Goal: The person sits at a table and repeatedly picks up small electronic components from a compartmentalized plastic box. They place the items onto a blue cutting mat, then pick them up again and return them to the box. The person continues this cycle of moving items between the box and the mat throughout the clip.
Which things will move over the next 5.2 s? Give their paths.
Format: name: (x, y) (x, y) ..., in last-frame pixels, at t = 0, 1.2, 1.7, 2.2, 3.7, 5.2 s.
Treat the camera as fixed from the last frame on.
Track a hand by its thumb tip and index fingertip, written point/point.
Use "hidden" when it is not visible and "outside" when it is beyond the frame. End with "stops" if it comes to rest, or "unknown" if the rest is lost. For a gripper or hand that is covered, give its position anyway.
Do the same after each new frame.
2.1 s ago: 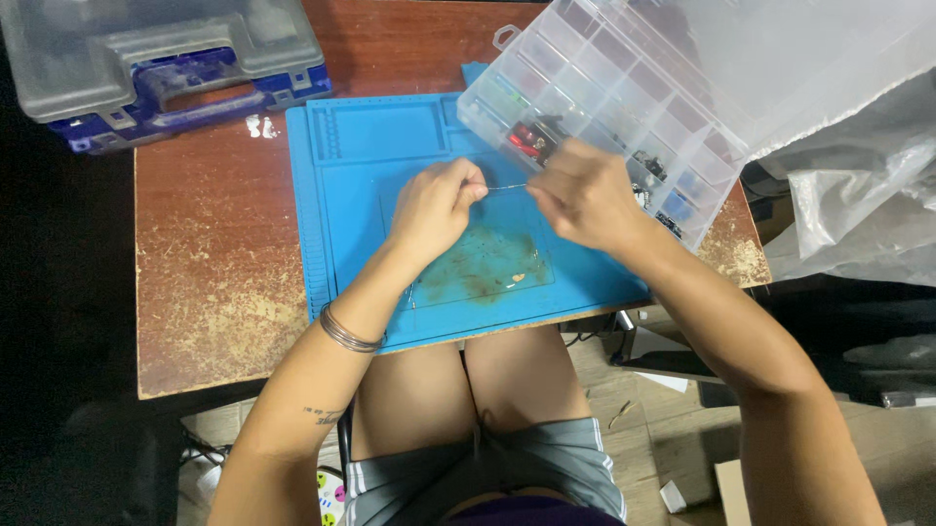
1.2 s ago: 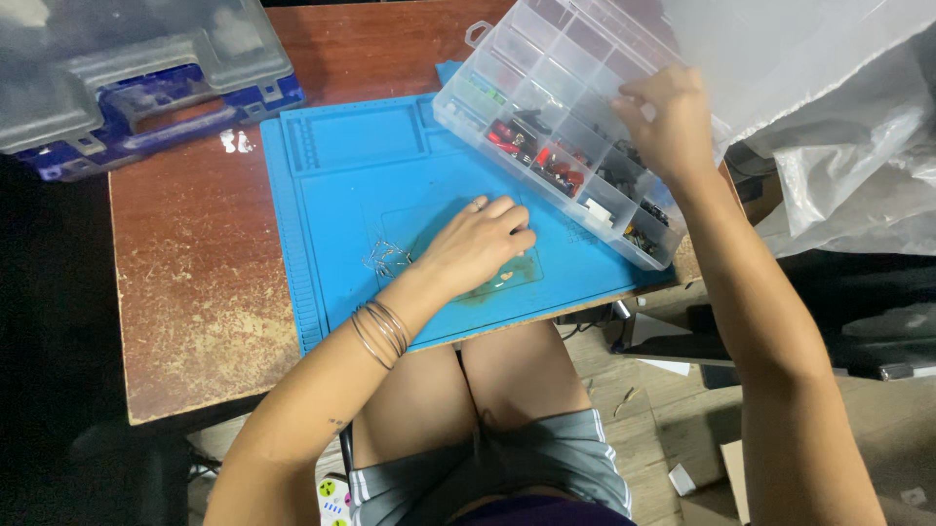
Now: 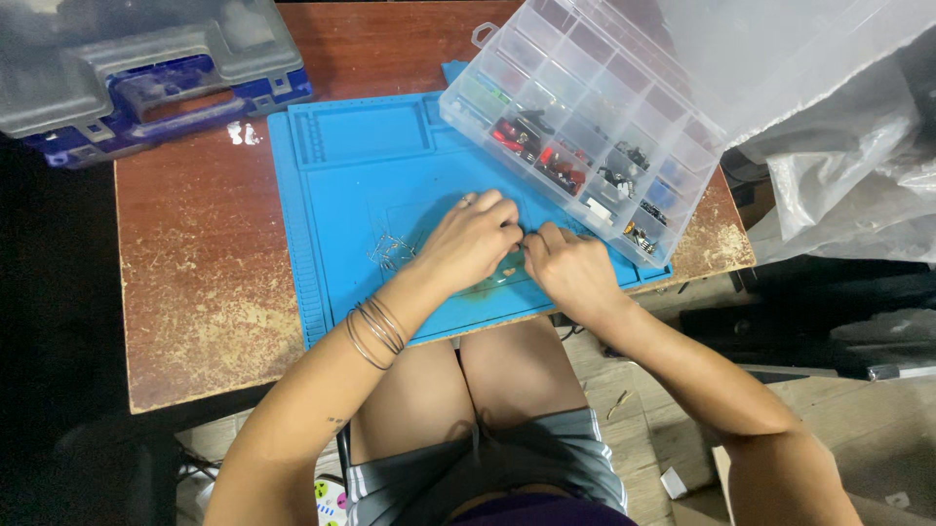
thin wire-lead component: (522, 243) (519, 247) (567, 200) (620, 83) hidden hidden
thin wire-lead component: hidden hidden hidden hidden (437, 198) (632, 95)
left hand: (512, 246)/(510, 247) (486, 217)/(482, 216) (483, 213)/(481, 210) (475, 202)/(474, 202) (432, 184)/(428, 180) (439, 207)/(440, 207)
right hand: (531, 251)/(537, 246) (522, 247)/(527, 244) (568, 197)/(575, 202) (631, 96)/(619, 99) (440, 218)/(447, 210) (636, 100)/(651, 98)

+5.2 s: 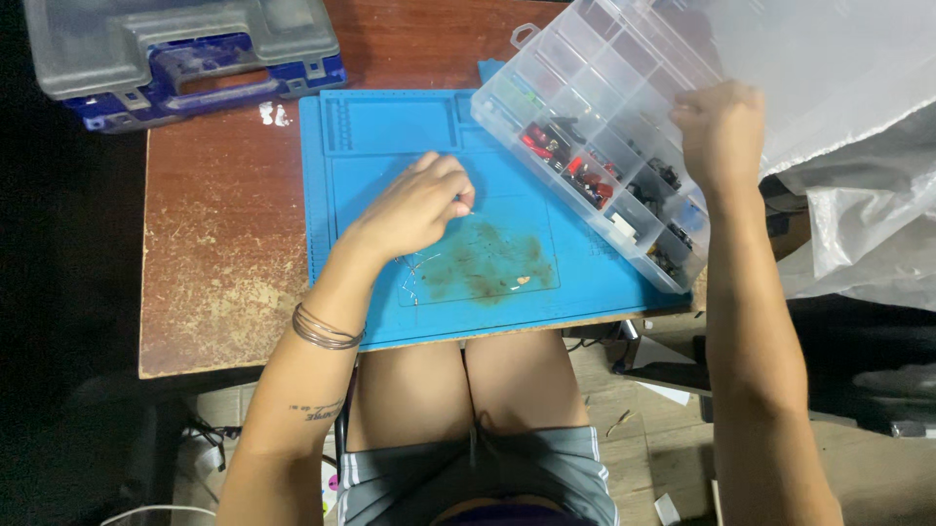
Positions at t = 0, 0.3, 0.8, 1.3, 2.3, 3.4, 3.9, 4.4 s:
thin wire-lead component: (469, 210) (473, 195) (473, 193) (682, 117) hidden hidden hidden hidden
thin wire-lead component: hidden hidden hidden hidden hidden (462, 221) (458, 230) (472, 248)
left hand: (461, 209)/(461, 210) (479, 205)/(466, 200) (462, 190)/(452, 191) (432, 266)/(415, 260) (475, 238)/(461, 220) (455, 217)/(438, 197) (455, 218)/(431, 222) (437, 213)/(423, 231)
right hand: (676, 119)/(692, 119) (478, 216)/(485, 193) (480, 191)/(495, 192) (691, 113)/(686, 116) (489, 226)/(479, 225) (550, 186)/(551, 155) (459, 232)/(464, 239) (481, 257)/(496, 268)

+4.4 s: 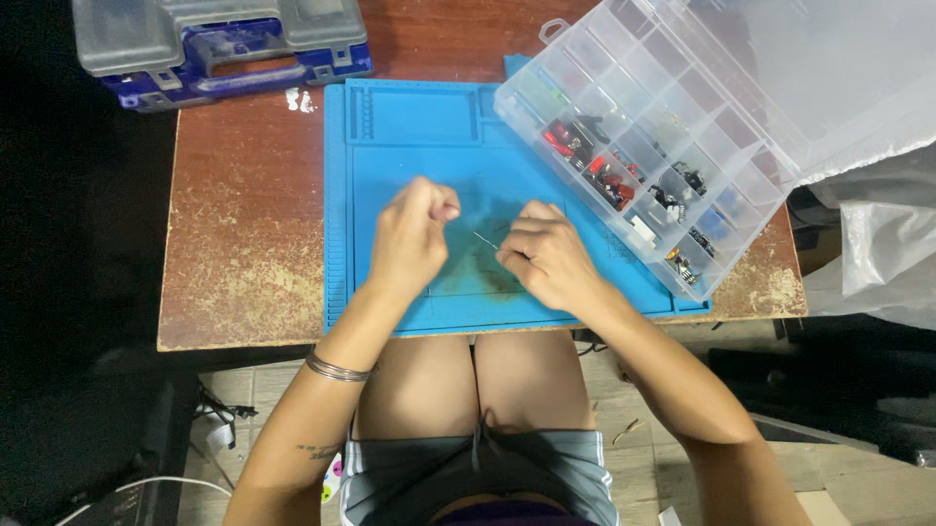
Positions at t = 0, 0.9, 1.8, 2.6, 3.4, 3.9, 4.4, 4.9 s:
thin wire-lead component: (487, 241) (510, 251) (485, 232) (674, 195) hidden hidden hidden hidden
thin wire-lead component: hidden hidden hidden hidden hidden (423, 218) (458, 219) (482, 208)
left hand: (454, 204)/(438, 221) (504, 241)/(492, 239) (487, 221)/(472, 224) (436, 223)/(433, 219) (391, 183)/(391, 173) (417, 219)/(411, 210) (449, 220)/(445, 214) (451, 205)/(443, 213)
right hand: (496, 251)/(510, 262) (510, 262)/(512, 252) (493, 234)/(495, 235) (682, 188)/(680, 199) (650, 160)/(641, 137) (430, 224)/(433, 220) (466, 215)/(463, 211) (500, 212)/(506, 212)

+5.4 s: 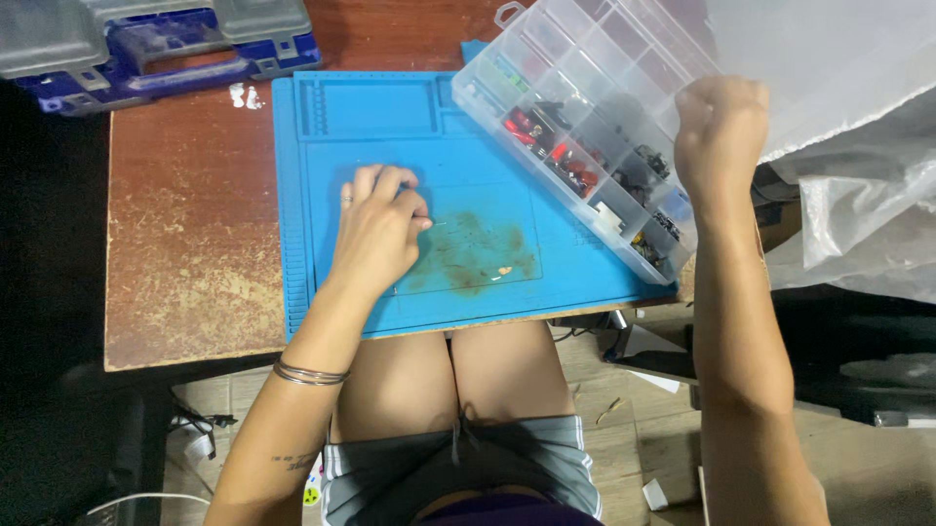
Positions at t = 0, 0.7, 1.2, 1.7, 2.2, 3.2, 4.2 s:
thin wire-lead component: hidden hidden (448, 220) (452, 220) (459, 229) (472, 241) (468, 250)
left hand: (422, 223)/(417, 221) (435, 217)/(423, 216) (448, 221)/(441, 215) (443, 219)/(436, 227) (447, 227)/(440, 219) (458, 239)/(451, 244) (464, 250)/(456, 254)
right hand: (693, 112)/(685, 112) (589, 159)/(571, 147) (445, 218)/(451, 220) (458, 219)/(464, 225) (474, 237)/(481, 244) (496, 237)/(500, 240) (483, 248)/(481, 247)

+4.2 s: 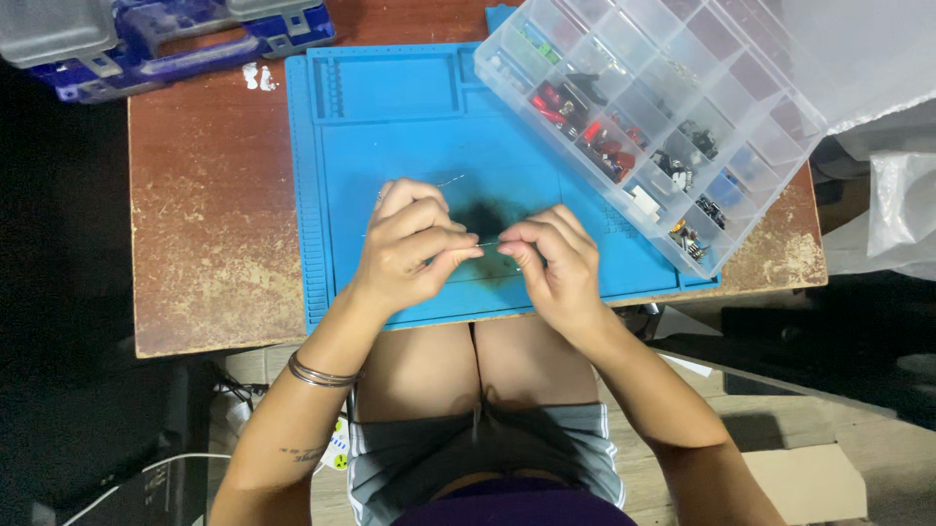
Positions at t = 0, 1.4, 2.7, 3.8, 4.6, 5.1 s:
thin wire-lead component: (488, 243) (709, 62) hidden hidden hidden hidden
left hand: (484, 243)/(475, 246) (433, 189)/(436, 183) (466, 192)/(445, 187) (385, 162)/(370, 165) (455, 201)/(439, 196) (461, 204)/(444, 202)
right hand: (504, 240)/(502, 238) (724, 77)/(708, 56) (474, 188)/(472, 192) (698, 70)/(698, 63) (452, 192)/(455, 193) (476, 197)/(485, 205)

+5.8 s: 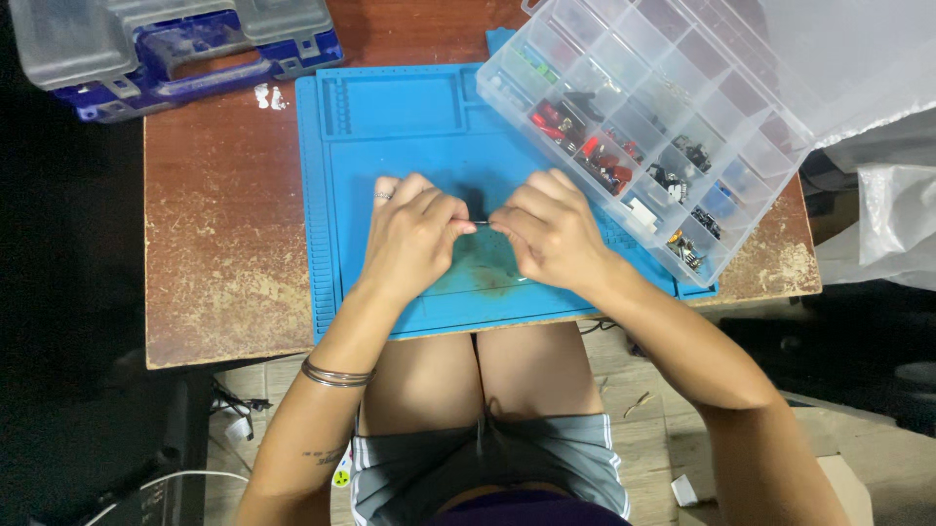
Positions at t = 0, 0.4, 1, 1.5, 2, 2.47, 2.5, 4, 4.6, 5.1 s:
thin wire-lead component: (481, 222) (695, 82) hidden hidden hidden hidden hidden hidden hidden hidden
thin wire-lead component: hidden hidden hidden hidden (424, 223) hidden hidden (469, 204) (472, 186) (436, 178)
left hand: (474, 221)/(457, 221) (408, 180)/(395, 185) (429, 227)/(412, 224) (394, 175)/(371, 183) (422, 232)/(404, 218) (423, 223)/(410, 214) (423, 226)/(410, 215) (472, 211)/(456, 203) (458, 198)/(447, 186) (430, 187)/(414, 192)
right hand: (494, 215)/(497, 221) (715, 83)/(715, 112) (637, 134)/(620, 119) (420, 218)/(421, 211) (423, 218)/(435, 212) (441, 234)/(439, 208) (442, 236)/(440, 211) (476, 199)/(470, 201) (485, 183)/(490, 188) (491, 174)/(489, 164)

